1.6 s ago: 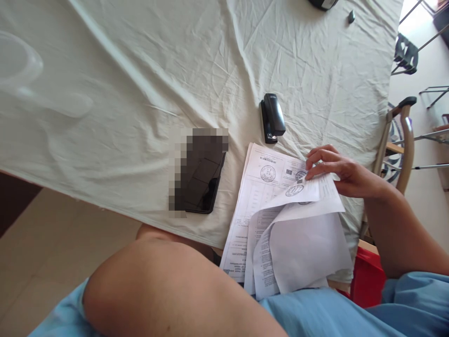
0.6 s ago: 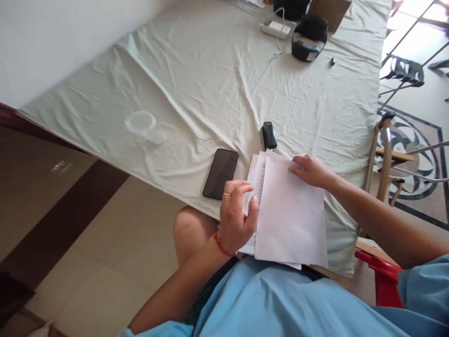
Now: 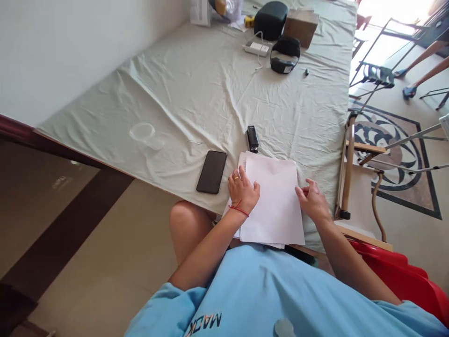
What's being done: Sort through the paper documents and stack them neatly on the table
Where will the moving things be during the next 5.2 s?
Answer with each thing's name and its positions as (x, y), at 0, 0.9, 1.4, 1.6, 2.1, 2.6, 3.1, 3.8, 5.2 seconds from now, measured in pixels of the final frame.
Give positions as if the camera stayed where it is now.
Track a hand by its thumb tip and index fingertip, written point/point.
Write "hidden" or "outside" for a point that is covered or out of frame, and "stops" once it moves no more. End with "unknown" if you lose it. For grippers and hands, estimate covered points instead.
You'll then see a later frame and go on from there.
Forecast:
stack of white paper documents: (270, 200) (271, 209) (271, 210) (269, 210) (265, 209) (267, 208) (265, 208) (266, 205) (277, 193)
left hand: (254, 184)/(240, 168) (252, 180)/(253, 185) (255, 173)/(254, 177) (252, 172)/(252, 176) (249, 169)/(250, 172) (253, 169)/(254, 172) (247, 180)/(248, 184) (248, 186)/(249, 188) (247, 175)/(250, 180)
right hand: (298, 187)/(304, 180) (288, 168)/(286, 158) (271, 165)/(266, 162) (268, 165)/(263, 159) (267, 159)/(265, 164) (269, 159)/(269, 166) (266, 163)/(262, 161) (271, 156)/(272, 165) (265, 150)/(251, 145)

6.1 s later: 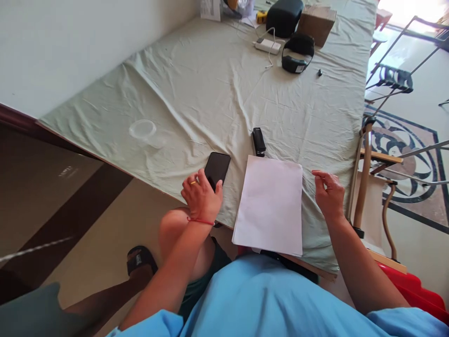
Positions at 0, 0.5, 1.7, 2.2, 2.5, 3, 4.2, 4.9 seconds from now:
left hand: (218, 183)/(202, 171) (223, 176)/(213, 162) (223, 178)/(205, 161) (223, 174)/(215, 156) (221, 176)/(211, 156) (207, 170)/(206, 164) (200, 181)/(205, 174) (200, 181)/(208, 174)
right hand: (316, 176)/(310, 175) (314, 180)/(307, 179) (312, 185)/(306, 186) stops

